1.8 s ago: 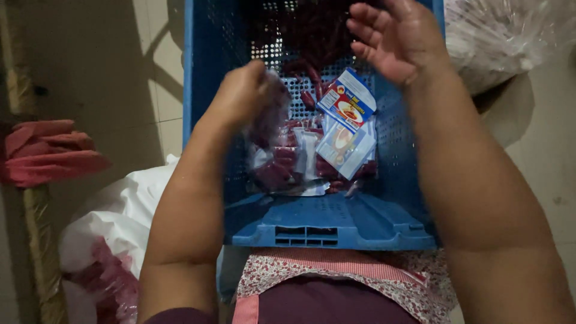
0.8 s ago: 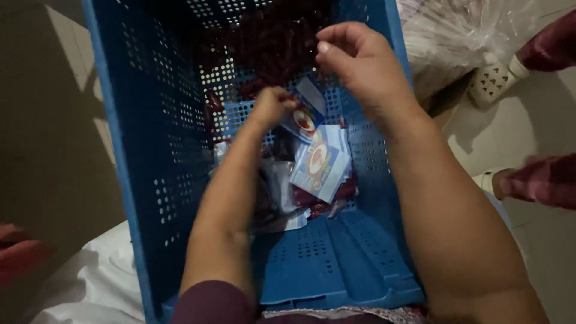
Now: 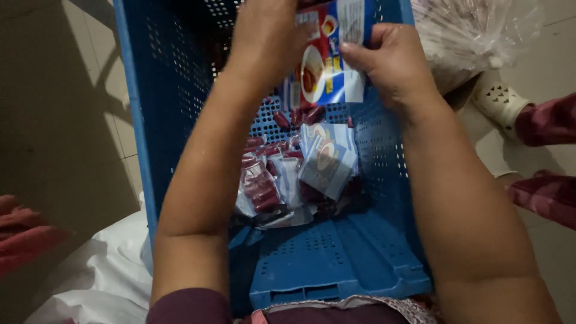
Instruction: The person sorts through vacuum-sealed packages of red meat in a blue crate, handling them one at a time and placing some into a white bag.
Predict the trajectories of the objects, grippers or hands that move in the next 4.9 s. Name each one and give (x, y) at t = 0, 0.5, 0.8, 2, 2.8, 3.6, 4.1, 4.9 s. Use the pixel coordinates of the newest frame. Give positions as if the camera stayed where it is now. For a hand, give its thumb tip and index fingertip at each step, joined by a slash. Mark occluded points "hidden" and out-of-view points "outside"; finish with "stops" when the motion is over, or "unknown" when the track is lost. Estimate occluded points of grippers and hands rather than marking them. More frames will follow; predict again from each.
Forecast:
blue printed sausage pouch: (326, 54) (336, 47) (339, 57) (332, 76) (327, 13) (352, 16) (341, 12) (339, 23)
left hand: (309, 22)/outside (325, 55)/(321, 52) (296, 58)/(294, 68) (322, 86)/(333, 73) (301, 54)/(283, 64) (287, 53)/(282, 50) (312, 71)/(307, 58) (322, 43)/(301, 18)
right hand: (339, 48)/(341, 46) (340, 35)/(347, 59) (361, 31)/(357, 6) (333, 42)/(328, 34) outside (368, 16)/(348, 12) outside/(345, 6) (355, 16)/(337, 19)

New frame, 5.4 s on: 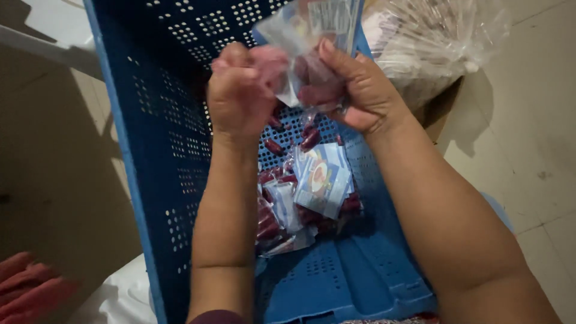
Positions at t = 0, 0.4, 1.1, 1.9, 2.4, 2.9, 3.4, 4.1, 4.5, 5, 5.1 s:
blue printed sausage pouch: (311, 50) (301, 55) (301, 55) (315, 66) (303, 73) (301, 64) (298, 66) (321, 50) (327, 49) (318, 45) (318, 48)
pink plastic sausage casings: (263, 63) (246, 61) (218, 58) (256, 50) (232, 90) (228, 90) (244, 62) (279, 40) (290, 29) (274, 36) (269, 38)
left hand: (259, 76)/(244, 74) (320, 142)/(315, 135) (244, 56)/(232, 38) (289, 63)/(272, 69) (245, 87)/(240, 99) (241, 96)/(234, 88) (288, 87)/(267, 71) (287, 53)/(269, 58) (308, 40)/(296, 17) (274, 115)/(269, 114) (271, 123)/(264, 121)
right hand: (319, 48)/(314, 52) (352, 25)/(301, 48) (333, 28)/(300, 43) (335, 31)/(299, 40) (352, 27)/(307, 48) (359, 13)/(298, 28) (317, 39)/(288, 44) (327, 35)/(310, 31) (344, 23)/(318, 23) (371, 15)/(326, 14) (373, 11)/(322, 9)

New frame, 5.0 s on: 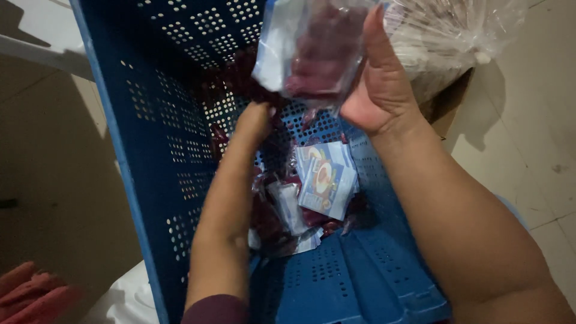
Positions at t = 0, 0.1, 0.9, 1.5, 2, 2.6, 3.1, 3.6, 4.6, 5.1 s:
blue printed sausage pouch: (312, 50) (312, 53) (295, 70) (302, 73) (267, 136) (256, 168) (269, 129) (255, 154) (236, 173) (233, 168)
pink plastic sausage casings: (266, 41) (261, 43) (234, 57) (244, 44) (190, 82) (181, 132) outside outside hidden hidden
left hand: (273, 114)/(269, 113) (271, 122)/(264, 120) (262, 81)/(251, 70) (282, 63)/(264, 66) (240, 98)/(220, 104) (220, 126)/(203, 137) outside outside (229, 162)/(199, 120) (176, 151)/(188, 139)
right hand: (367, 18)/(320, 16) (369, 13)/(316, 11) (333, 21)/(281, 30) (317, 25)/(289, 37) (271, 97)/(252, 97) (273, 126)/(242, 127) (294, 74)/(271, 67) (276, 101)/(257, 78) (250, 126)/(230, 119) (242, 121)/(234, 125)

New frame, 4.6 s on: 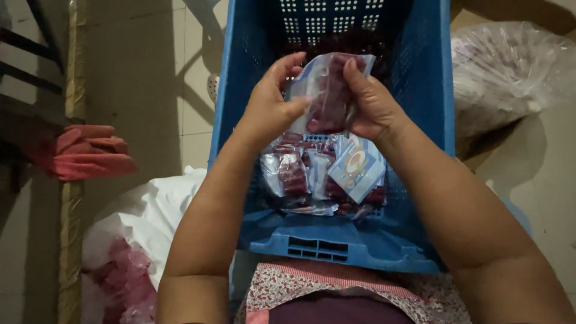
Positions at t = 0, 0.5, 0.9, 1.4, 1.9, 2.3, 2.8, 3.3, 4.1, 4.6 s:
blue printed sausage pouch: (328, 92) (321, 95) (307, 100) (292, 155) (289, 161) stops
blue printed sausage pouch: (357, 171) (357, 171) (357, 171) (357, 171) (361, 174) (348, 167) (319, 66) (356, 70) (366, 65) (376, 77)
left hand: (311, 97)/(303, 56) (273, 76)/(282, 74) (306, 101)/(305, 98) (274, 138)/(271, 139) (353, 177)/(335, 159) (335, 157)/(330, 153) (306, 72)/(307, 69) (325, 58)/(325, 60) (370, 71)/(362, 70) (294, 96)/(287, 97)
right hand: (349, 64)/(324, 66) (336, 68)/(321, 75) (356, 53)/(335, 62) unknown

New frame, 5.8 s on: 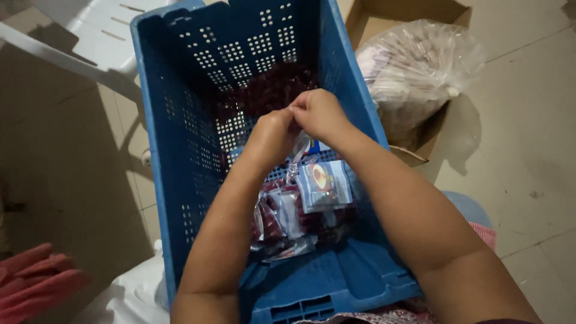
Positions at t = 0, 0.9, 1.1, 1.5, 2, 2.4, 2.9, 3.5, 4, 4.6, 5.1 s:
blue printed sausage pouch: (301, 142) (273, 98) (277, 99) (282, 96) (284, 93) (285, 96) (293, 95) (291, 88) (293, 92) (291, 86) (292, 81)
left hand: (295, 127)/(296, 121) (269, 113)/(274, 100) (269, 114)/(272, 105) (280, 127)/(276, 113) (278, 116)/(273, 109) (277, 119)/(276, 108) (282, 104)/(271, 107) (262, 108)/(251, 109) (243, 107)/(230, 104) (236, 172)/(235, 170) (241, 154)/(233, 157)
right hand: (291, 110)/(290, 109) (294, 75)/(285, 77) (285, 96)/(287, 94) (281, 91)/(287, 92) (291, 93)/(295, 87) (287, 94)/(290, 90) (288, 95)/(290, 86) (289, 96)/(289, 88) (294, 99)/(290, 87) (297, 93)/(291, 82) (307, 80)/(293, 68)

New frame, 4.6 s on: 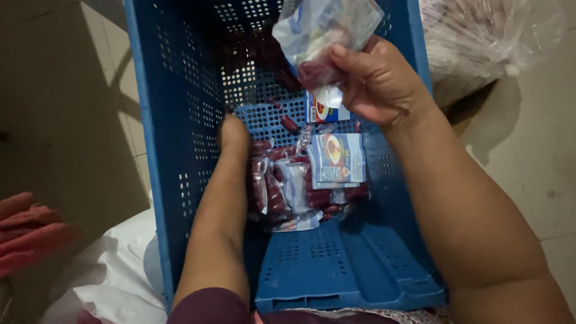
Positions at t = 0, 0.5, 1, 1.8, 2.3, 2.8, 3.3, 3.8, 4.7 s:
blue printed sausage pouch: (324, 43) (328, 36) (328, 26) (316, 54) (358, 28) (364, 22) (360, 29) (377, 30) (376, 29)
blue printed empty pouch: (328, 106) (328, 106) (328, 106) (328, 106) (328, 106) (328, 106) (330, 99) (342, 163) (323, 126)
small red sausage: (229, 112) (235, 109) (234, 93) (288, 52) (335, 46) hidden hidden hidden hidden
left hand: (238, 128)/(237, 126) (245, 111)/(236, 113) (240, 94)/(236, 93) (294, 62)/(286, 46) (326, 26)/(305, 31) (301, 78)/(294, 81) (319, 98)/(312, 103) (335, 173)/(328, 171) (279, 92)/(276, 86)
right hand: (331, 53)/(323, 36) (350, 38)/(331, 17) (349, 26)/(324, 17) (322, 30)/(308, 37) (355, 17)/(333, 14) outside outside/(369, 5) outside outside

